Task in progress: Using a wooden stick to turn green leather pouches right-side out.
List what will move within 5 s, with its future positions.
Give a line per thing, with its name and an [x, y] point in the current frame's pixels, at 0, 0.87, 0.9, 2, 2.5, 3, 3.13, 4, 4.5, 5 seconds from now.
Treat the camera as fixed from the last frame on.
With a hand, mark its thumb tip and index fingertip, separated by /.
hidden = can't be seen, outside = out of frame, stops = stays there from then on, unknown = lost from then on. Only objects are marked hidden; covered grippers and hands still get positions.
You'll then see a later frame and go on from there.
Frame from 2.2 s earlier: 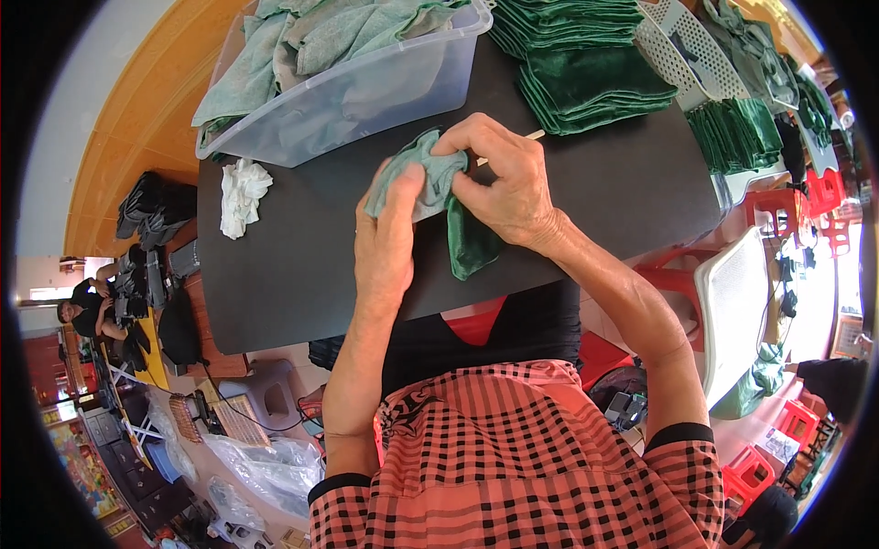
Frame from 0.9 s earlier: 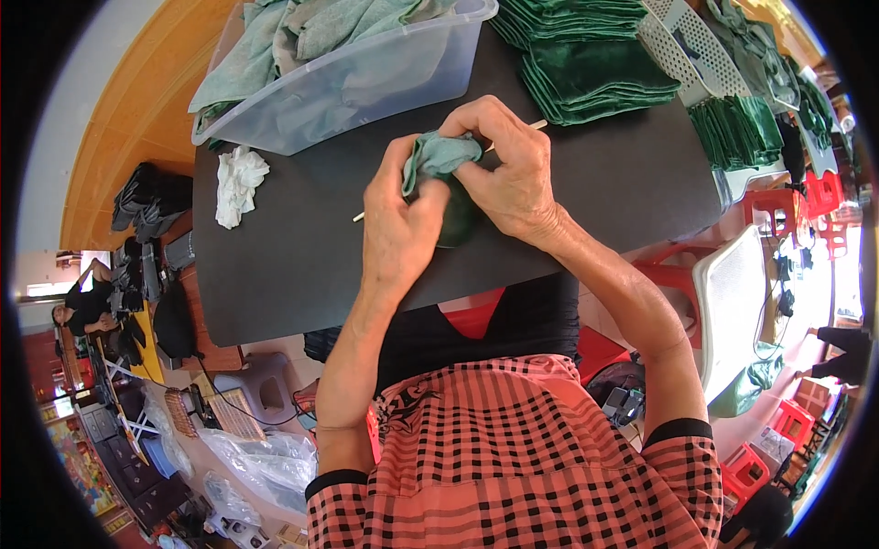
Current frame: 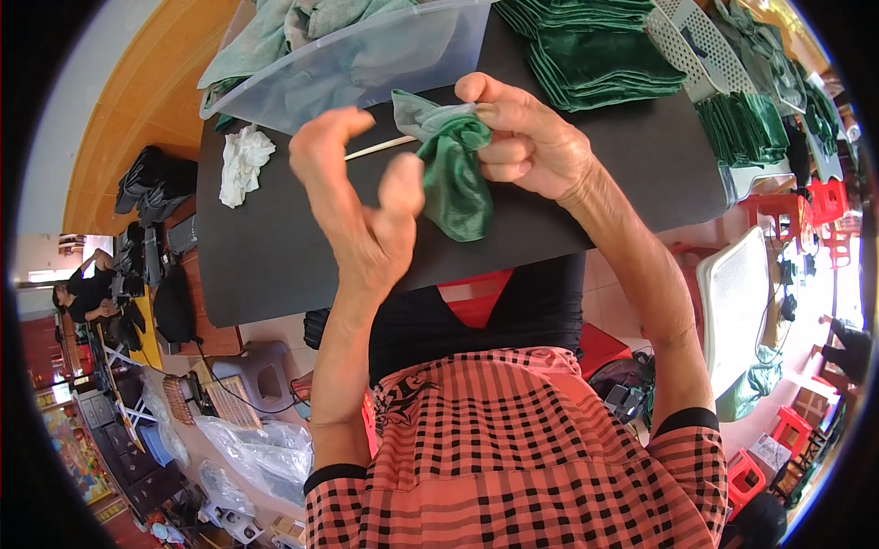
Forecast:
green fabric pouch: [450, 167] [469, 156] [466, 151] [402, 162] [410, 179] [376, 144] [405, 188] [450, 229] [442, 244] [450, 241]
left hand: [421, 157]/[381, 118] [450, 183]/[436, 116] [450, 186]/[438, 120] [338, 184]/[336, 170] [319, 193]/[331, 175] [276, 206]/[280, 182] [291, 231]/[307, 201] [414, 275]/[412, 243] [426, 274]/[428, 230] [421, 262]/[418, 217]
right hand: [480, 113]/[472, 103] [541, 85]/[423, 110] [539, 81]/[421, 106] [478, 181]/[457, 129] [478, 151]/[470, 145] [475, 107]/[467, 84] [489, 201]/[460, 186] [448, 181]/[446, 167] [453, 232]/[458, 221] [443, 203]/[444, 191]

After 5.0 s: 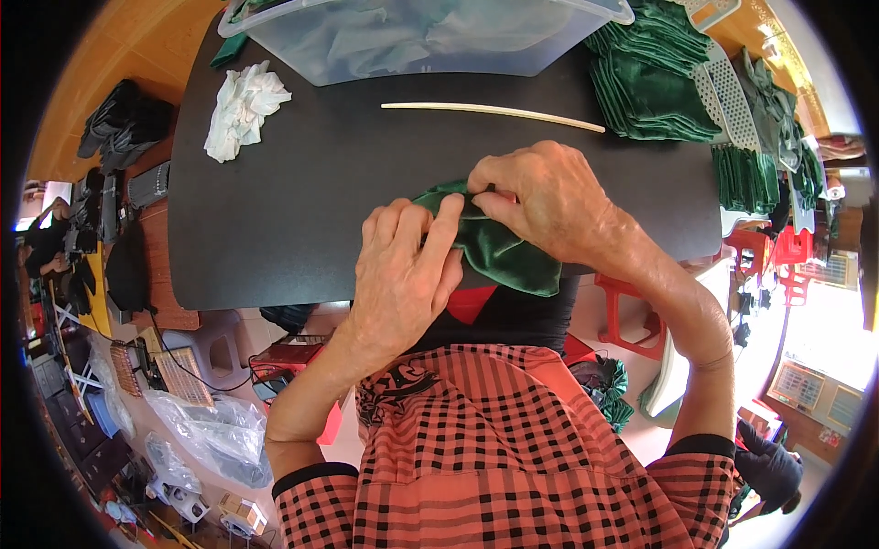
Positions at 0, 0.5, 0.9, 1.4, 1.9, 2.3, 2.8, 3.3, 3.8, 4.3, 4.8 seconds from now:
green fabric pouch: [488, 240] [492, 243] [498, 236] [496, 227] [461, 217] [454, 210] [449, 197] [469, 194] [483, 208] [488, 216] [484, 220]
thin wooden stick: [496, 110] [496, 110] [496, 110] [496, 110] [496, 110] [496, 110] [498, 104] [562, 227] [511, 297] [519, 298] [542, 264]
left hand: [447, 257]/[458, 210] [443, 271]/[460, 232] [441, 271]/[457, 234] [433, 269]/[448, 233] [396, 259]/[400, 226] [383, 220]/[385, 169] [431, 243]/[429, 208] [455, 236]/[455, 232] [478, 229]/[467, 226] [493, 280]/[508, 260] [503, 290]/[516, 280]
right hand: [487, 198]/[489, 185] [485, 206]/[486, 192] [480, 173]/[485, 162] [472, 118]/[485, 120] [527, 163]/[524, 151] [549, 213]/[548, 205] [529, 125]/[526, 114] [597, 280]/[595, 266] [553, 337]/[544, 324] [548, 343]/[539, 325] [566, 294]/[564, 264]

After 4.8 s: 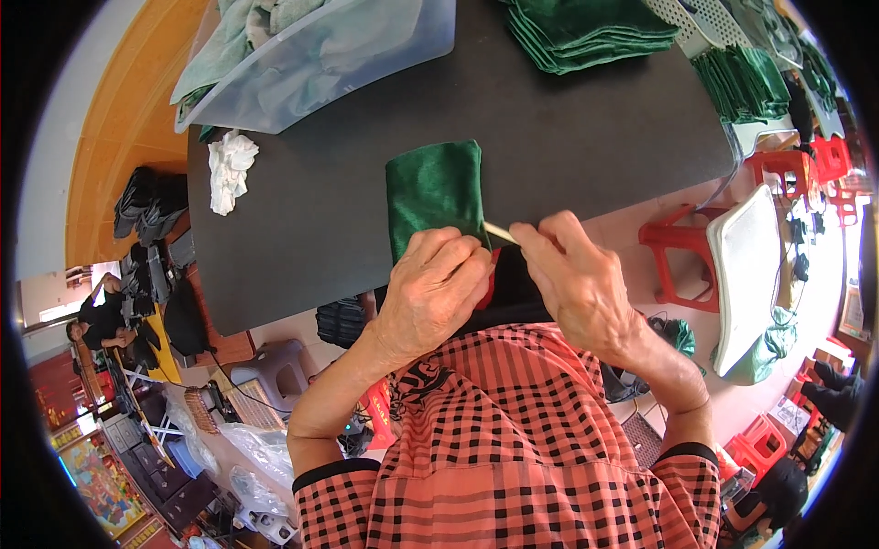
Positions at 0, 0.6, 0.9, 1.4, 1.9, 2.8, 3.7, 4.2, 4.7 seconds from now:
green fabric pouch: [435, 206] [451, 206] [451, 198] [448, 195] [446, 196] [437, 194] [430, 237] [422, 245] [431, 235]
thin wooden stick: [500, 233] [501, 192] [494, 192] [480, 185] [482, 179] [510, 170] [508, 202] stops
left hand: [477, 269]/[480, 256] [444, 238]/[441, 213] [445, 236]/[444, 208] [443, 234]/[444, 209] [441, 235]/[441, 211] [378, 198]/[390, 197] [356, 203]/[414, 232] [337, 205]/[410, 217] [367, 200]/[426, 211]
right hand: [542, 259]/[527, 228] [520, 206]/[503, 183] [509, 204]/[497, 181] [494, 195]/[485, 175] [492, 187]/[484, 172] [519, 181]/[514, 161] [521, 205]/[511, 187] [515, 210]/[505, 193] [514, 215]/[505, 198]

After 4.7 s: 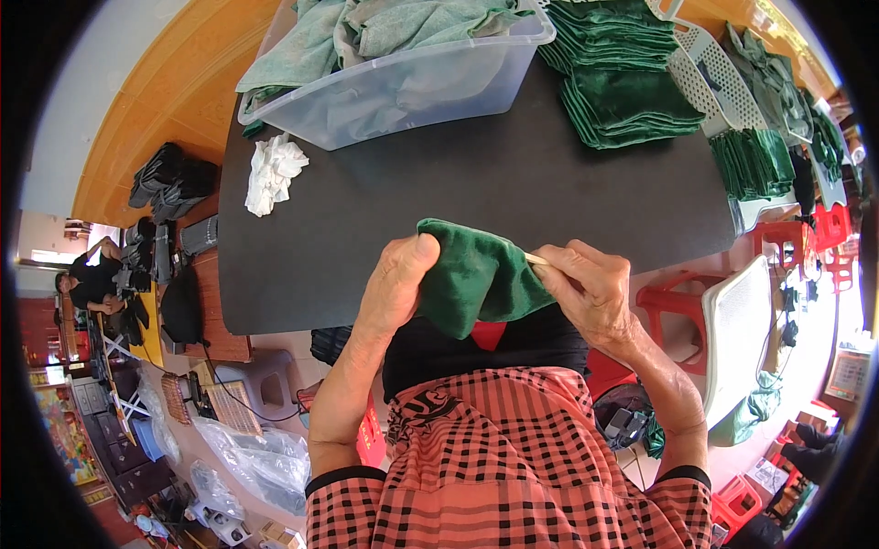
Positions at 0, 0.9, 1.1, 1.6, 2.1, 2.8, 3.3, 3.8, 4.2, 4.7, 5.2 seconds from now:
green fabric pouch: [475, 276] [476, 282] [479, 286] [485, 275] [448, 259] [431, 197] [429, 224] [422, 245] [423, 249] [434, 244] [433, 249]
thin wooden stick: [534, 258] [536, 261] [544, 261] [539, 257] [542, 235] [504, 197] [483, 206] [478, 213] [474, 207] [482, 205] [491, 210]
left hand: [427, 235]/[470, 253] [444, 241]/[441, 279] [453, 242]/[451, 282] [460, 237]/[460, 267] [431, 188]/[426, 210] [356, 208]/[395, 165] [407, 215]/[394, 174] [397, 221]/[403, 229] [399, 216]/[420, 235] [408, 218]/[440, 227] [407, 219]/[431, 240]
right hand: [544, 268]/[540, 253] [543, 270]/[541, 255] [548, 267]/[549, 251] [548, 266]/[547, 250] [551, 244]/[566, 221] [518, 214]/[520, 213] [511, 227]/[514, 227] [503, 229]/[507, 221] [492, 215]/[491, 201] [495, 216]/[497, 202] [502, 217]/[504, 202]

